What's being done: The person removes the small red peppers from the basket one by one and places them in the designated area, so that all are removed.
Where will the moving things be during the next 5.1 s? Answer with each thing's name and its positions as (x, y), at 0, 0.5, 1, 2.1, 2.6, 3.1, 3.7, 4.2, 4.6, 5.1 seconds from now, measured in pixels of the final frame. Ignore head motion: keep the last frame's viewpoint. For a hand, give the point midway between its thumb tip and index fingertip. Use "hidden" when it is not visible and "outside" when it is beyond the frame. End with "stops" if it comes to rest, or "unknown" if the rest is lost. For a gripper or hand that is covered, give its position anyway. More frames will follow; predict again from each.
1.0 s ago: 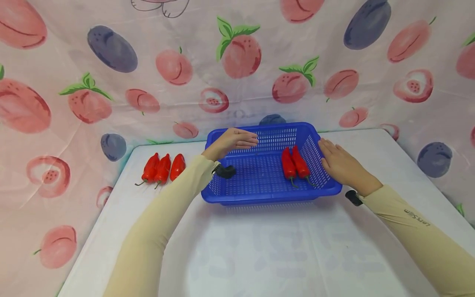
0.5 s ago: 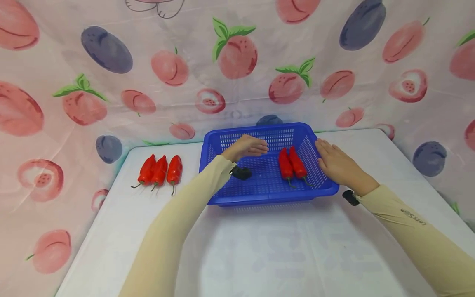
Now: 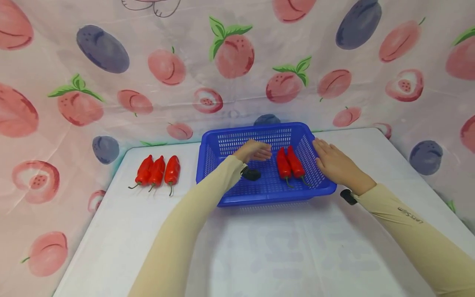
left hand: (271, 147) (276, 156) (280, 157) stops

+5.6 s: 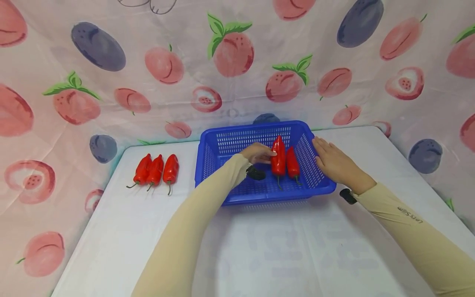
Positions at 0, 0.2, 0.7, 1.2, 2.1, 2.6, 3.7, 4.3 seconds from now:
red pepper: (278, 157) (278, 154) (272, 148) (259, 140) (230, 128) (207, 130) (165, 160) (171, 175)
left hand: (278, 155) (278, 151) (271, 145) (258, 137) (229, 126) (206, 128) (165, 157) (171, 170)

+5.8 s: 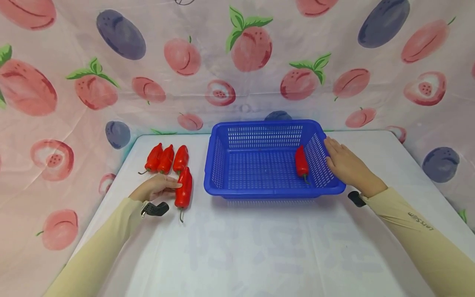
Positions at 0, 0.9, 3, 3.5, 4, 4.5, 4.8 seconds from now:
red pepper: (183, 188) (179, 200) stops
left hand: (185, 184) (180, 196) unknown

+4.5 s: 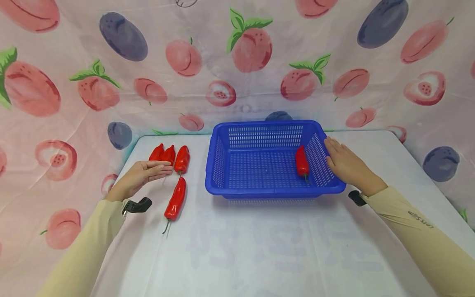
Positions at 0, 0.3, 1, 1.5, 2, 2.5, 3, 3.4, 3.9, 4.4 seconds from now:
left hand: (170, 166) (181, 153) (217, 140) (240, 139) (259, 141) (275, 143) (285, 145) (290, 147) (297, 157) (301, 158)

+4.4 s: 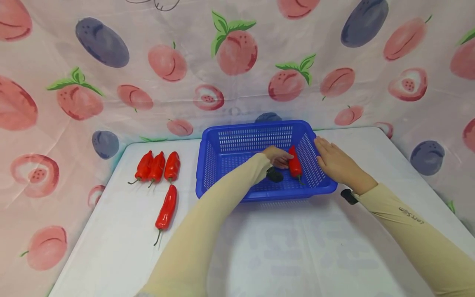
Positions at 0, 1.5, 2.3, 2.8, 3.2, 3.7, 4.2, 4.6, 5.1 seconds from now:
red pepper: (295, 163) (296, 159) (297, 154) (297, 154) (293, 150) (286, 142) (278, 135) (272, 135) (260, 136)
left hand: (292, 159) (294, 156) (295, 152) (295, 152) (292, 147) (285, 137) (277, 131) (270, 131) (259, 132)

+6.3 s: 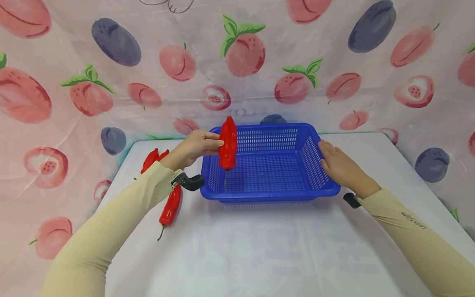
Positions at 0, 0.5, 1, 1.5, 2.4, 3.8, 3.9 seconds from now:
red pepper: (228, 144) (211, 149) (192, 157) (174, 164) (151, 175) (147, 201) (147, 202)
left hand: (226, 142) (209, 146) (191, 154) (171, 161) (148, 172) (148, 199) (148, 200)

